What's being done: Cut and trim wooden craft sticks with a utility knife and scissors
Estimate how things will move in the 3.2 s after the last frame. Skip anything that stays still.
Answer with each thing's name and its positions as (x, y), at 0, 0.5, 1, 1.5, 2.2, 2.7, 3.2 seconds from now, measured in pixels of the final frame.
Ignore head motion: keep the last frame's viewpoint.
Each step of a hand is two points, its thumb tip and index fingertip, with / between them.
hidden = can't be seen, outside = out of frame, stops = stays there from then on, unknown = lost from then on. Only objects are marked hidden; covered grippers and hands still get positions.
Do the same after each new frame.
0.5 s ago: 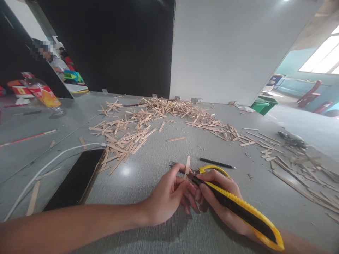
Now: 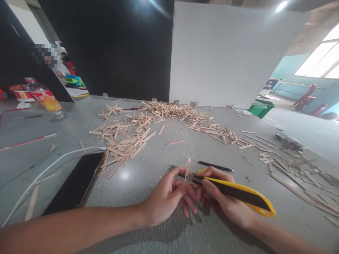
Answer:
yellow and black utility knife: (236, 192) (241, 195) (239, 209) (237, 208) (233, 209) (233, 200) (232, 200)
wooden craft stick: (188, 170) (189, 171) (198, 187) (197, 188) (195, 190) (194, 186) (192, 186)
left hand: (196, 180)/(193, 179) (195, 180)/(196, 184) (194, 193)/(202, 192) (191, 195)/(197, 195) (183, 195)/(189, 202) (185, 182)/(185, 193) (176, 181)/(183, 178)
right hand: (202, 179)/(201, 181) (207, 175)/(204, 175) (204, 176)/(205, 180) (203, 177)/(203, 179) (201, 178)/(200, 180) (203, 171)/(202, 174) (203, 171)/(202, 175)

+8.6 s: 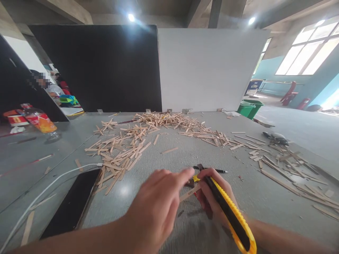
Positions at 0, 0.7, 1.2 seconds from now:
yellow and black utility knife: (229, 210) (229, 209) (221, 211)
wooden craft stick: (190, 193) (188, 173) (178, 166)
right hand: (200, 180)/(199, 182) (204, 182)/(200, 172) (194, 181)/(192, 179)

